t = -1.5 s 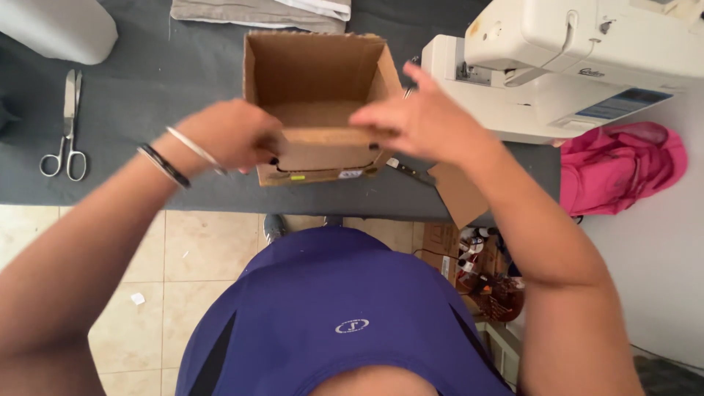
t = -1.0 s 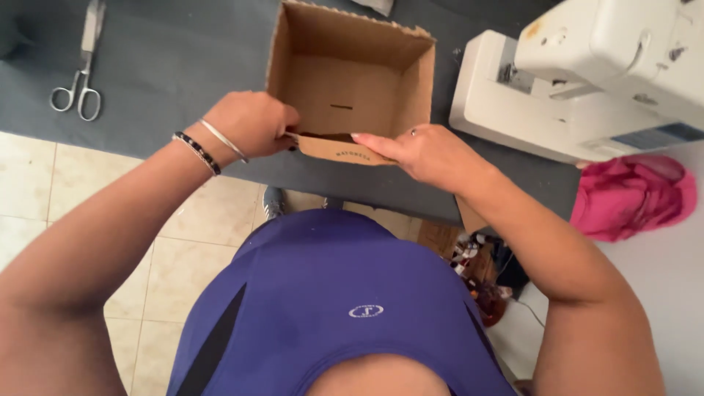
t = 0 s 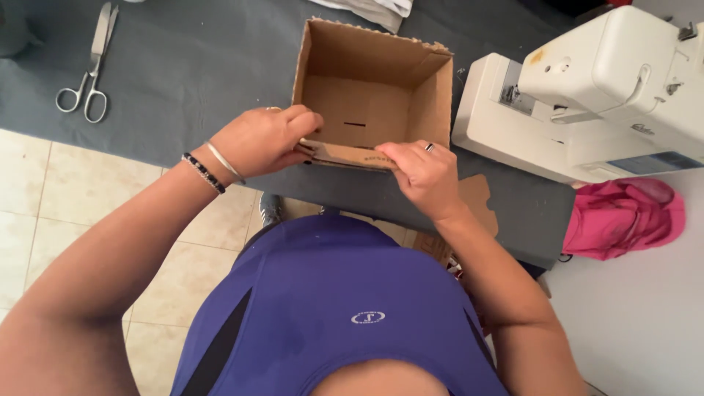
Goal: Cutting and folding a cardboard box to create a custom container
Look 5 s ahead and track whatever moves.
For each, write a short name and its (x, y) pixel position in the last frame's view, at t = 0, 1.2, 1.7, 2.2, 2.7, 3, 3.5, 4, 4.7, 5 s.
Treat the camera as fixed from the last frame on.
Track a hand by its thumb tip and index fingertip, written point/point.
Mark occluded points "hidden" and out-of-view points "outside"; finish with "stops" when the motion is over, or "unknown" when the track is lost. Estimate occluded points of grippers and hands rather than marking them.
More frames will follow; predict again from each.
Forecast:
open cardboard box: (372, 93) (393, 98) stops
Natura printed cardboard panel: (347, 155) (408, 153) (372, 201) (366, 201) stops
left hand: (303, 162)/(304, 128) (360, 119)/(322, 89) (341, 171)/(333, 167) (343, 173)/(339, 178) (368, 168)/(358, 173) (364, 172)/(359, 170) (357, 163)/(358, 157) (360, 164)/(361, 158) (313, 171)/(305, 162) (310, 187)/(316, 162)
right hand: (384, 160)/(380, 150) (483, 216)/(437, 136) (409, 203)/(411, 185) (418, 178)/(404, 176) (409, 182)/(401, 179) (410, 180)/(406, 173) (403, 181)/(406, 174) (400, 180)/(411, 175) (411, 186)/(413, 179) (408, 186)/(412, 181)

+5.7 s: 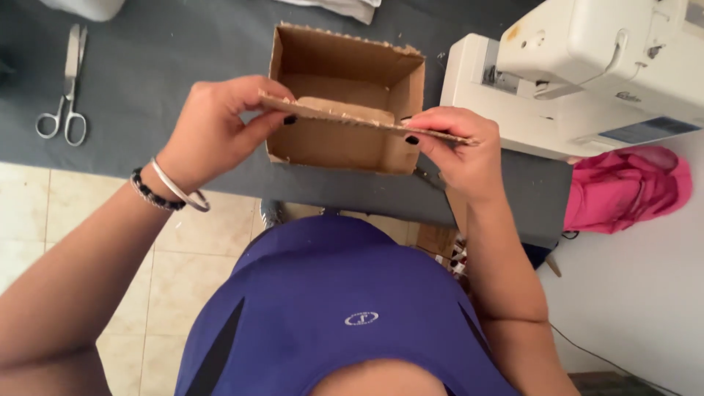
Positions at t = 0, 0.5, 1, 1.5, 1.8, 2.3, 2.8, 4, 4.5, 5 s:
open cardboard box: (347, 88) (347, 88) (328, 115) (314, 123) (321, 121) (320, 121) (332, 113) (342, 111) (337, 95) (338, 85)
Natura printed cardboard panel: (352, 117) (353, 143) (337, 166) (325, 173) (326, 167) (341, 180) (339, 176) (324, 177) (340, 148) (336, 148)
left hand: (285, 113)/(290, 109) (288, 179)/(295, 121) (278, 175)/(286, 164) (292, 176)/(290, 164) (293, 181)/(298, 150) (285, 166)/(320, 162) (317, 177)/(307, 168) (284, 177)/(282, 168) (288, 129)/(284, 112) (267, 164)/(257, 116)
right hand: (413, 132)/(412, 124) (404, 152)/(400, 140) (400, 213)/(373, 163) (348, 181)/(331, 173) (343, 193)/(335, 176) (356, 166)/(354, 172) (349, 188)/(356, 182) (352, 185)/(344, 176) (384, 168)/(390, 118) (399, 166)/(410, 130)

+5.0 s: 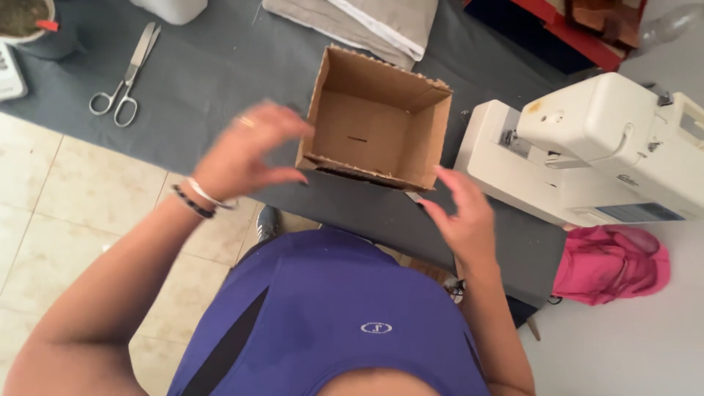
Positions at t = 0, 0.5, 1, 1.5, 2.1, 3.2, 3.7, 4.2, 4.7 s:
Natura printed cardboard panel: (363, 174) (363, 174) (363, 174) (363, 174) (393, 180) (361, 169) (363, 172) stops
metal scissors: (127, 80) (145, 78) (158, 108) (460, 232) (528, 215) (443, 195) (440, 192) (422, 192) (423, 192)
left hand: (306, 176)/(310, 133) (143, 111)/(136, 107) (168, 126)/(170, 120) (454, 267)/(452, 257) (385, 190)/(397, 165) (321, 161)/(311, 158) stops
right hand: (421, 200)/(438, 170) (444, 218)/(445, 208) (416, 247)/(410, 240) (427, 271)/(412, 260) (485, 245)/(492, 234) (440, 218)/(474, 194) (445, 207)/(476, 194) (428, 223)/(459, 190) (432, 204)/(457, 188)

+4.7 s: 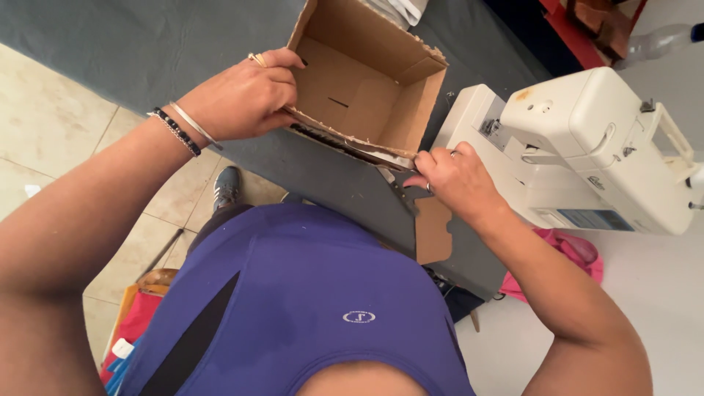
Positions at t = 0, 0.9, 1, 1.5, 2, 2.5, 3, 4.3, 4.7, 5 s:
open cardboard box: (365, 86) (411, 80) (411, 82) (371, 46) (368, 70) (347, 30) outside stops
Natura printed cardboard panel: (341, 139) (382, 88) (383, 86) (377, 107) (391, 99) (505, 63) (457, 80) outside outside outside
metal scissors: (398, 165) (501, 79) (506, 73) (476, 58) (379, 104) (588, 115) (541, 153) (434, 187) (434, 170) (435, 169)
left hand: (294, 118)/(281, 108) (320, 68)/(311, 39) (323, 67)/(312, 41) (319, 135)/(301, 123) (327, 175)/(306, 151) (338, 142)/(329, 120) (404, 199)/(427, 182) (436, 141)/(446, 118) (440, 133)/(455, 113) (445, 139)/(457, 119)
right hand: (404, 182)/(432, 169) (450, 101)/(472, 86) (451, 95)/(470, 83) (433, 80)/(449, 75) (353, 135)/(366, 147) (514, 160)/(521, 171) (482, 174)/(491, 178) (384, 242)/(407, 183) (375, 215)/(404, 191) (375, 206)/(405, 195)

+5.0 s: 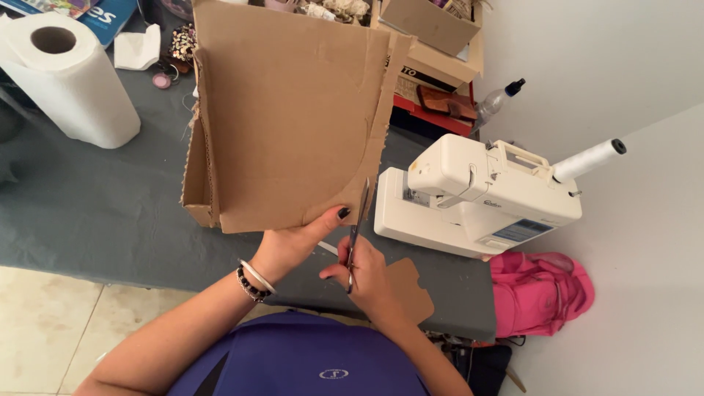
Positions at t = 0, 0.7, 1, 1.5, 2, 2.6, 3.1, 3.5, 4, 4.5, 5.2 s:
open cardboard box: (197, 179) (197, 179) (197, 179) (197, 179) (197, 179) (197, 179) (197, 179) (197, 179) (197, 179) (197, 179) (222, 175)
Natura printed cardboard panel: (293, 118) (286, 127) (298, 153) (296, 155) (292, 154) (258, 149) (271, 165) (276, 179) (276, 235) (203, 200) (333, 100)
metal scissors: (355, 233) (355, 229) (363, 236) (361, 239) (360, 245) (359, 241) (338, 233) (255, 230) stops
thin cardboard strip: hidden hidden hidden hidden (377, 197) (348, 196) (356, 151) (368, 172) (420, 168) (325, 203) (325, 203)
left hand: (337, 210)/(338, 196) (318, 214)/(316, 199) (321, 233)/(309, 222) (321, 232)/(310, 223) (310, 237)/(308, 220) (286, 219)/(287, 212) (286, 232)/(288, 225) (289, 246)/(293, 241) (278, 289)/(282, 279) (160, 210)/(180, 188) (191, 227)/(210, 241)
right hand: (319, 274)/(343, 260) (322, 268)/(343, 262) (332, 278)/(347, 264) (328, 269)/(349, 267) (353, 292)/(353, 283) (348, 291)/(354, 282) (344, 228)/(341, 224) (346, 199)/(341, 193) (399, 181)/(390, 183) (314, 208)/(349, 127) (356, 142)/(365, 132)

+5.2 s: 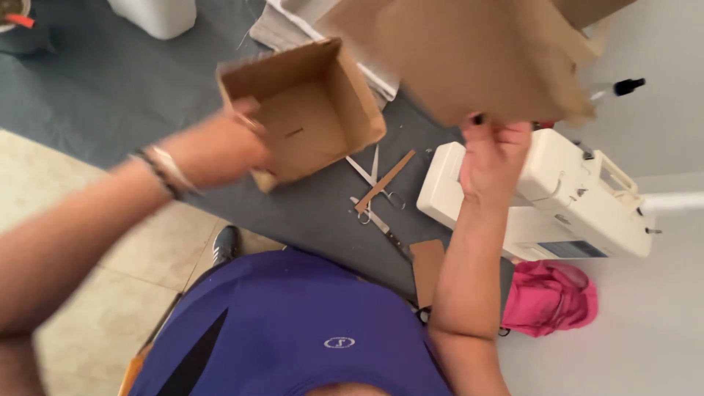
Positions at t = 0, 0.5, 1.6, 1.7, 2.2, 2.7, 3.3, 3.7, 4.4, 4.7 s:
open cardboard box: (303, 112) (258, 92) (278, 86) (281, 86) (277, 98) (274, 101) (269, 102) (271, 102) (267, 100) (268, 96)
Natura printed cardboard panel: (462, 55) (278, 135) (264, 132) (264, 136) (268, 150) (259, 155) (263, 167) (262, 161) (253, 150) (252, 148)
left hand: (251, 158)/(267, 178) (191, 151)/(207, 71) (189, 93)/(215, 90) (185, 96)/(217, 94) (191, 120)/(217, 128) (189, 127)/(202, 132) (237, 162)/(235, 156) (231, 142)/(207, 146) (216, 130)/(195, 148) (235, 143)/(238, 99)
right hand: (471, 115)/(487, 107) (339, 149)/(342, 164) (322, 167)/(309, 148) (320, 171)/(316, 158) (323, 170)/(313, 149) (304, 178)/(296, 149) (302, 177)/(292, 164) (299, 167)/(304, 165) (292, 151)/(293, 147) (272, 157)/(275, 138)

